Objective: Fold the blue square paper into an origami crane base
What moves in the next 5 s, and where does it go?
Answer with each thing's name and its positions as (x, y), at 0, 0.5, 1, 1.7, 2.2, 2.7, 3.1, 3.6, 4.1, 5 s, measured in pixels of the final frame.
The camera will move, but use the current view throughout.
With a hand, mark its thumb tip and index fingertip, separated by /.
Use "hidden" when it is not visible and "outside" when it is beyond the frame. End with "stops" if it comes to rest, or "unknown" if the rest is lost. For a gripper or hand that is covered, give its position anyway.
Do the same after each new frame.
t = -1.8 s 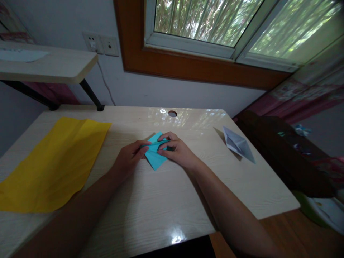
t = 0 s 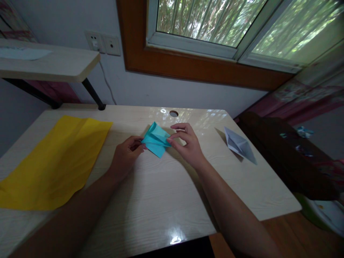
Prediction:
blue origami paper: (156, 140) (156, 135) (153, 136) (155, 136) (159, 134) (161, 134) (164, 135) (160, 144) (155, 153) (157, 158)
left hand: (146, 145)/(145, 140) (143, 143)/(141, 138) (144, 146)/(144, 141) (144, 146)/(144, 142) (145, 146)/(145, 142) (145, 148)/(146, 144) (148, 150)/(148, 146) (145, 145)/(145, 141) (147, 151)/(149, 138) (148, 149)/(151, 143)
right hand: (169, 140)/(169, 140) (173, 135)/(173, 138) (162, 145)/(164, 142) (168, 139)/(169, 140) (173, 134)/(173, 136) (175, 133)/(176, 133) (172, 136)/(174, 132) (171, 138)/(167, 133) (167, 150)/(158, 141) (161, 149)/(158, 146)

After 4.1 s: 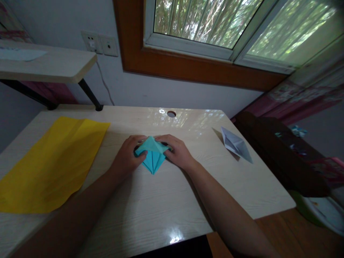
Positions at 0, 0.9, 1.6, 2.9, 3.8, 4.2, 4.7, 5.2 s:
left hand: (145, 152)/(147, 138) (146, 150)/(149, 144) (140, 154)/(147, 137) (147, 158)/(149, 143) (151, 161)/(151, 145) (153, 162)/(152, 145) (154, 163)/(151, 138) (149, 156)/(148, 138)
right hand: (165, 150)/(155, 142) (159, 150)/(156, 146) (163, 142)/(160, 137) (172, 143)/(162, 141) (164, 153)/(163, 150) (160, 157)/(161, 152) (157, 155)/(155, 139) (159, 152)/(163, 135)

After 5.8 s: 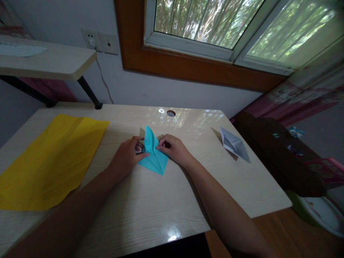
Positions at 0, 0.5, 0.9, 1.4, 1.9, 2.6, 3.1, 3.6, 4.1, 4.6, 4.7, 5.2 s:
blue origami paper: (153, 153) (152, 152) (150, 153) (147, 156) (154, 154) (155, 148) (157, 147) (157, 148) (153, 153) (151, 160) (148, 163) (149, 159)
left hand: (147, 154)/(144, 142) (148, 155)/(142, 130) (146, 150)/(147, 145) (138, 140)/(141, 148) (139, 154)/(146, 151) (144, 153)/(142, 154) (141, 146)/(138, 147) (139, 141)/(135, 135) (141, 144)/(139, 138) (140, 142)/(137, 132) stops
right hand: (157, 148)/(160, 147) (154, 161)/(154, 150) (154, 162)/(153, 152) (154, 164)/(151, 156) (160, 157)/(159, 156) (166, 148)/(163, 148) (167, 146)/(166, 147) (165, 150)/(169, 152) (162, 151)/(158, 150) (156, 152)/(156, 150) (154, 155)/(154, 153) (155, 151)/(157, 148)

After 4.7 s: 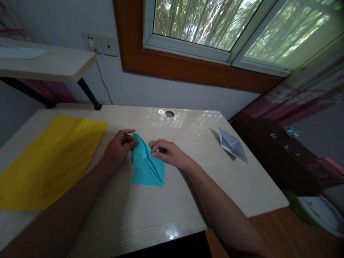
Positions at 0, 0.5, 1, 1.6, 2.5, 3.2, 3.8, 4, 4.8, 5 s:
blue origami paper: (147, 163) (147, 159) (148, 151) (147, 157) (149, 161) (150, 164) (148, 170) (150, 169) (145, 157) (144, 154)
left hand: (138, 142)/(135, 132) (139, 142)/(135, 131) (143, 146)/(141, 142) (145, 149)/(139, 151) (147, 155)/(139, 158) (147, 159)/(142, 161) (151, 160)/(149, 155) (152, 161)/(149, 161) (146, 149)/(145, 148) (144, 145)/(142, 144)
right hand: (152, 155)/(152, 153) (154, 151)/(155, 148) (157, 145)/(160, 139) (151, 152)/(155, 148) (153, 146)/(156, 150) (157, 143)/(157, 144) (156, 141)/(156, 142) (155, 142)/(155, 144) (157, 140)/(156, 140) (152, 147)/(150, 140)

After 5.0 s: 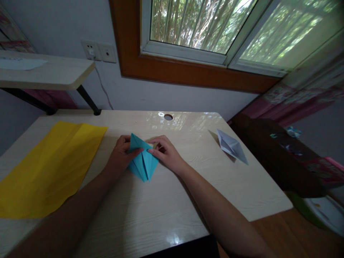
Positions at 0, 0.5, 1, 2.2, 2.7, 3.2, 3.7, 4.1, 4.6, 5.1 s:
blue origami paper: (142, 158) (146, 152) (145, 150) (146, 159) (146, 156) (145, 158) (145, 155) (147, 152) (148, 150) (148, 149)
left hand: (142, 149)/(141, 148) (142, 148)/(135, 135) (142, 148)/(135, 133) (146, 152)/(146, 153) (144, 150)/(143, 152) (146, 153)/(145, 153) (143, 150)/(143, 151) (140, 146)/(139, 150) (139, 145)/(138, 145) (138, 144)/(138, 144)
right hand: (150, 151)/(149, 144) (154, 147)/(154, 146) (153, 148)/(155, 145) (149, 151)/(154, 154) (151, 150)/(153, 152) (149, 152)/(152, 153) (153, 148)/(154, 150) (154, 146)/(155, 147) stops

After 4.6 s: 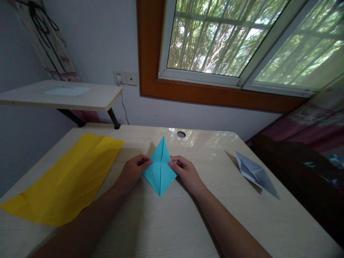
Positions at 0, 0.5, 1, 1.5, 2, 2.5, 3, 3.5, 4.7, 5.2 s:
blue origami paper: (161, 168) (161, 167) (161, 169) (156, 173) (150, 161) (148, 161) (150, 161) (156, 161) (159, 161) (159, 158)
left hand: (153, 162)/(151, 162) (152, 161)/(151, 161) (155, 165)/(153, 157) (157, 168)/(155, 164) (147, 156)/(145, 154) (145, 155)/(144, 154) (141, 151)/(139, 152) (134, 149)/(132, 150) (136, 150)/(135, 149) (133, 149)/(132, 150)
right hand: (169, 163)/(168, 163) (169, 163)/(169, 164) (168, 163)/(169, 163) (160, 176)/(163, 160) (161, 174)/(165, 159) (159, 172)/(161, 171) (162, 173)/(166, 170) (171, 170)/(172, 167) (174, 170)/(174, 167) (176, 163)/(175, 160)

